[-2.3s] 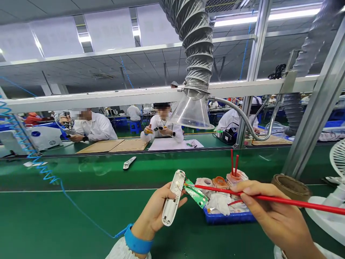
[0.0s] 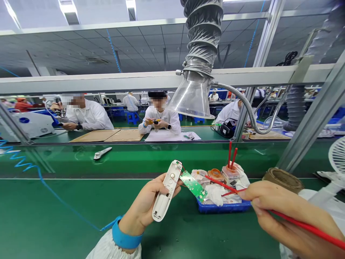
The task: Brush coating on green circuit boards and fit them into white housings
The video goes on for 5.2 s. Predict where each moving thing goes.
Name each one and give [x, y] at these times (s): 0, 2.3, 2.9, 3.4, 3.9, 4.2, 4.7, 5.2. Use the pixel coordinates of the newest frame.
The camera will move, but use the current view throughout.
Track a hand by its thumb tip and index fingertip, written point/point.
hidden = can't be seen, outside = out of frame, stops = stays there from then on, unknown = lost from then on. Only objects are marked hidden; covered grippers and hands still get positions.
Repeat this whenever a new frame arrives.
white plastic housing: [167, 191] [190, 178] [186, 181] [184, 171] [186, 175] [187, 176] [188, 183] [191, 189]
green circuit board: [194, 186] [212, 187] [209, 188] [198, 185] [196, 181] [196, 182] [196, 183] [194, 188]
left hand: [170, 192]/[178, 175] [197, 178]/[192, 165] [190, 170]/[188, 159] [181, 176]/[193, 166] [184, 181]/[194, 170] [188, 184]/[196, 174] [191, 179]/[197, 176] [194, 180]/[201, 188]

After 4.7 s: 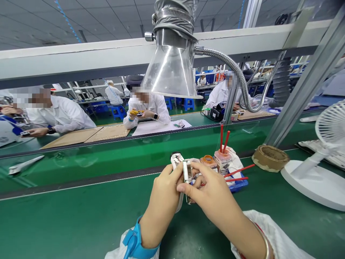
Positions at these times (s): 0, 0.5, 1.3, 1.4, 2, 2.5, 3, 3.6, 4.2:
white plastic housing: [178, 178] [182, 187] [196, 189] [193, 187] [186, 192] [189, 195] [188, 199] [188, 202] [187, 196]
green circuit board: [187, 178] [185, 186] [195, 184] [194, 184] [191, 189] [191, 190] [190, 192] [188, 198] [188, 195]
left hand: [181, 175]/[189, 169] [185, 176]/[194, 183] [180, 167]/[166, 153] [182, 167]/[172, 151] [185, 173]/[184, 160] [187, 173]/[183, 165] [185, 171]/[183, 162] [191, 183]/[180, 157] [191, 182]/[185, 158]
right hand: [176, 185]/[182, 168] [192, 192]/[190, 165] [206, 179]/[186, 163] [206, 180]/[186, 164] [202, 179]/[182, 167] [201, 181]/[182, 167] [198, 179]/[181, 166] [197, 184]/[181, 169] [195, 182]/[178, 168]

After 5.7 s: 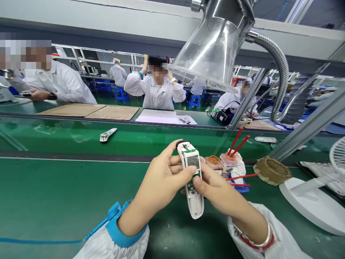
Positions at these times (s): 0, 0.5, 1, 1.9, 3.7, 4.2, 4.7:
white plastic housing: [191, 179] [190, 178] [190, 177] [188, 177] [163, 141] [163, 137] [136, 133]
green circuit board: [192, 173] [194, 173] [194, 174] [190, 172] [168, 140] [168, 135] [147, 132]
left hand: [196, 167]/[188, 141] [198, 170]/[191, 144] [198, 169]/[192, 145] [200, 166]/[190, 148] [178, 130]/[177, 130] [178, 129]/[176, 129] [189, 124]/[185, 123]
right hand: [192, 177]/[183, 165] [191, 194]/[183, 169] [197, 173]/[184, 164] [185, 180]/[181, 170] unknown

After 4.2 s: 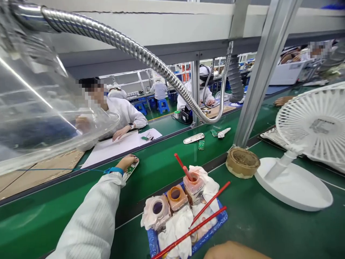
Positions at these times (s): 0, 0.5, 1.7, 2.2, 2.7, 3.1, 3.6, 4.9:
long red paintbrush: [189, 234] [189, 234] outside outside outside hidden hidden hidden
white plastic housing: [131, 168] [87, 187] stops
green circuit board: [131, 168] [93, 184] [93, 184] [93, 184] [93, 184] hidden hidden hidden
white housing with wired green board: [194, 139] [194, 139] [194, 139] [179, 146] [136, 179] outside outside [131, 169]
left hand: [139, 156]/[137, 156] [144, 149]/[141, 147] [148, 172]/[146, 172] [179, 145]/[178, 143] [143, 164]/[146, 161] [98, 230]/[111, 242] [92, 249]/outside unknown

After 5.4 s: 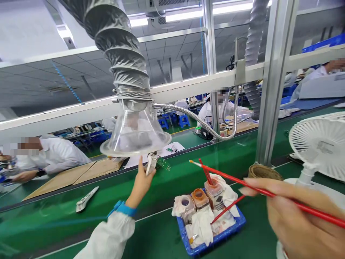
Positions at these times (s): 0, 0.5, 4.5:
long red paintbrush: [267, 193] [220, 235] [225, 211]
white housing with wired green board: [151, 163] hidden [143, 185]
left hand: [157, 170]/[152, 163] [136, 226]/[140, 211] [144, 185]/[146, 181]
right hand: [252, 189]/[243, 180] [224, 233]/[213, 227] [241, 193]/[240, 199]

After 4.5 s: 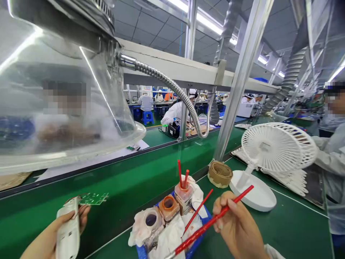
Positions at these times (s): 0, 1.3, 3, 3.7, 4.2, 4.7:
long red paintbrush: [208, 226] [177, 247] [191, 242] [188, 258] outside outside
left hand: [76, 210]/[83, 203] [131, 165]/[131, 165] outside unknown
right hand: [224, 199]/[221, 206] [190, 210]/[194, 217] [199, 210]/[195, 211] [199, 209]/[195, 217] [199, 213]/[198, 219] [201, 218]/[201, 222]

